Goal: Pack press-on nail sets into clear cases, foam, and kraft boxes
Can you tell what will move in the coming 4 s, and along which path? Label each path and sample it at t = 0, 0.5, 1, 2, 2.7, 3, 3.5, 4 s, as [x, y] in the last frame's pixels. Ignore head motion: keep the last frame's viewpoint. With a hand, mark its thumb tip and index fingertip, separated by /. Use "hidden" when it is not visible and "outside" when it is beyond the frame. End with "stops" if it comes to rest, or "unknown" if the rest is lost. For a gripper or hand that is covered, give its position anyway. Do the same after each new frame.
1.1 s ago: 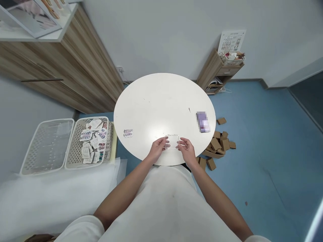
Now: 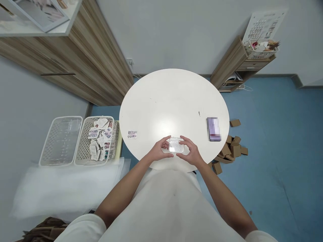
clear plastic hinged case: [176, 145] [173, 151] [171, 156] [174, 153] [174, 153] [176, 154] [176, 147] [176, 146]
left hand: [174, 156]/[172, 137] [170, 162]/[169, 142] [168, 169]/[168, 147] [166, 166]/[167, 161] [168, 163]/[166, 157] [170, 162]/[168, 157] [171, 154]/[170, 151] [172, 156]/[169, 151]
right hand: [179, 155]/[179, 144] [174, 162]/[176, 150] [172, 169]/[175, 157] [180, 153]/[179, 155] [185, 164]/[183, 157] [180, 169]/[183, 157] [178, 159]/[182, 149] [180, 159]/[183, 149]

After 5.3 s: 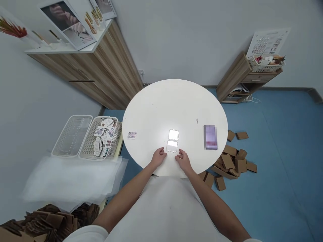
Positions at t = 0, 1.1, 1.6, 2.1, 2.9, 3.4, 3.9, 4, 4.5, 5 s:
card of purple press-on nails: [132, 135] [132, 136] [134, 134] [134, 137] [167, 152] [172, 147] [172, 146] [173, 146] [173, 146] [170, 149]
left hand: [166, 153]/[164, 148] [131, 139]/[132, 130] [131, 139]/[133, 132] [132, 140]/[133, 132] [164, 157]/[165, 145] [169, 153]/[170, 142] [168, 151]/[171, 142] [168, 151]/[171, 142] [169, 151]/[167, 143] [169, 151]/[164, 149]
right hand: [177, 157]/[179, 150] [137, 140]/[139, 132] [138, 140]/[140, 131] [138, 144]/[140, 133] [171, 158]/[172, 146] [174, 154]/[176, 144] [175, 153]/[175, 142] [174, 152]/[175, 142] [177, 151]/[180, 142] [173, 155]/[174, 146]

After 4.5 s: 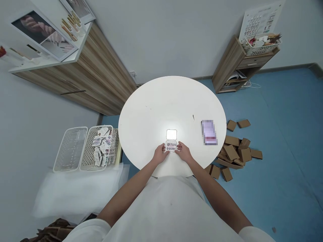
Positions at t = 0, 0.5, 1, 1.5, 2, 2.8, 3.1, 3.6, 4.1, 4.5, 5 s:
clear plastic hinged case: [172, 141] [168, 146] [167, 150] [152, 160] [144, 170] [151, 165] [162, 160] [168, 158] [156, 153] [136, 150] [127, 139]
card of purple press-on nails: [171, 146] [168, 150] [166, 155] [152, 167] [143, 170] [151, 165] [162, 161] [168, 158] [156, 153] [135, 150] [127, 139]
left hand: [168, 152]/[165, 144] [168, 153]/[163, 150] [161, 156]/[160, 152] [145, 167]/[148, 160] [136, 169]/[141, 163] [141, 163]/[148, 160] [156, 167]/[159, 159] [163, 164]/[164, 158] [152, 161]/[152, 152] [133, 155]/[133, 148] [125, 143]/[127, 139]
right hand: [176, 151]/[178, 141] [173, 156]/[173, 146] [173, 158]/[173, 149] [158, 156]/[158, 149] [153, 169]/[154, 158] [157, 170]/[161, 161] [168, 166]/[171, 158] [174, 164]/[178, 154] [161, 158]/[165, 150] [139, 156]/[145, 147] [130, 146]/[135, 135]

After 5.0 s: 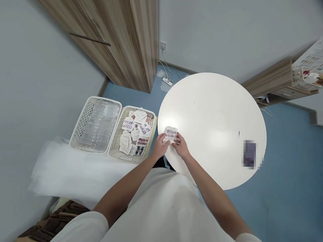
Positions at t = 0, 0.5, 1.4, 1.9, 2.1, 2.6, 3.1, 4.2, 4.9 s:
white foam sheet: hidden hidden hidden hidden hidden [77, 205] [82, 184] [98, 199] [149, 184]
left hand: [170, 140]/[167, 133] [169, 139]/[167, 132] [176, 185]/[171, 175] [147, 213]/[143, 202] [135, 219]/[132, 208] [119, 196]/[113, 185] [97, 166]/[105, 162] [90, 188]/[97, 188] [138, 192]/[137, 185]
right hand: [173, 143]/[177, 132] [172, 141]/[176, 130] [179, 184]/[175, 170] [152, 213]/[147, 200] [137, 224]/[132, 212] [128, 190]/[123, 178] [113, 171]/[106, 163] [113, 194]/[113, 188] [163, 188]/[160, 177]

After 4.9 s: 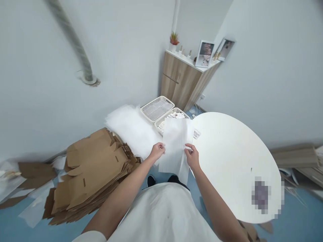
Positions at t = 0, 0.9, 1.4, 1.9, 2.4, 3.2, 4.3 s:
clear plastic hinged case: [196, 134] [196, 134] [196, 134] [196, 134] [196, 134] [196, 134] [216, 159]
card of purple press-on nails: [196, 134] [196, 134] [196, 134] [196, 134] [196, 134] [196, 134] [215, 159]
white foam sheet: [175, 148] [212, 172] [210, 167] stops
left hand: [165, 149]/[165, 146] [204, 163]/[203, 159] [206, 159]/[206, 154] [205, 172]/[209, 169] [205, 167]/[209, 164] [197, 158]/[199, 153] [211, 158]/[210, 155]
right hand: [187, 149]/[185, 146] [233, 183]/[231, 178] [233, 179]/[230, 174] [219, 189]/[218, 183] [221, 186]/[220, 180] [216, 169]/[213, 165] [218, 169]/[218, 164]

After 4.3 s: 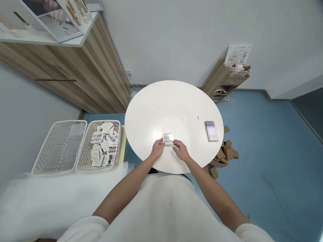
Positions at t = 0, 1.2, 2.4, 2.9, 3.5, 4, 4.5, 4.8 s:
clear plastic hinged case: [169, 139] [177, 155] [178, 152] [179, 155] [178, 160] [179, 157] [177, 152] [179, 153]
card of purple press-on nails: [169, 140] [177, 155] [178, 152] [179, 155] [178, 160] hidden hidden hidden
left hand: [164, 143]/[163, 138] [174, 163]/[178, 153] [173, 157]/[176, 151] [173, 159]/[178, 154] [174, 165]/[178, 160] [176, 159]/[176, 157] [173, 150]/[173, 146] [177, 161]/[180, 149]
right hand: [174, 148]/[172, 142] [182, 161]/[178, 151] [184, 156]/[180, 153] [182, 164]/[182, 153] [183, 164]/[179, 157] [186, 158]/[181, 151] [184, 150]/[180, 148] [183, 150]/[180, 148]

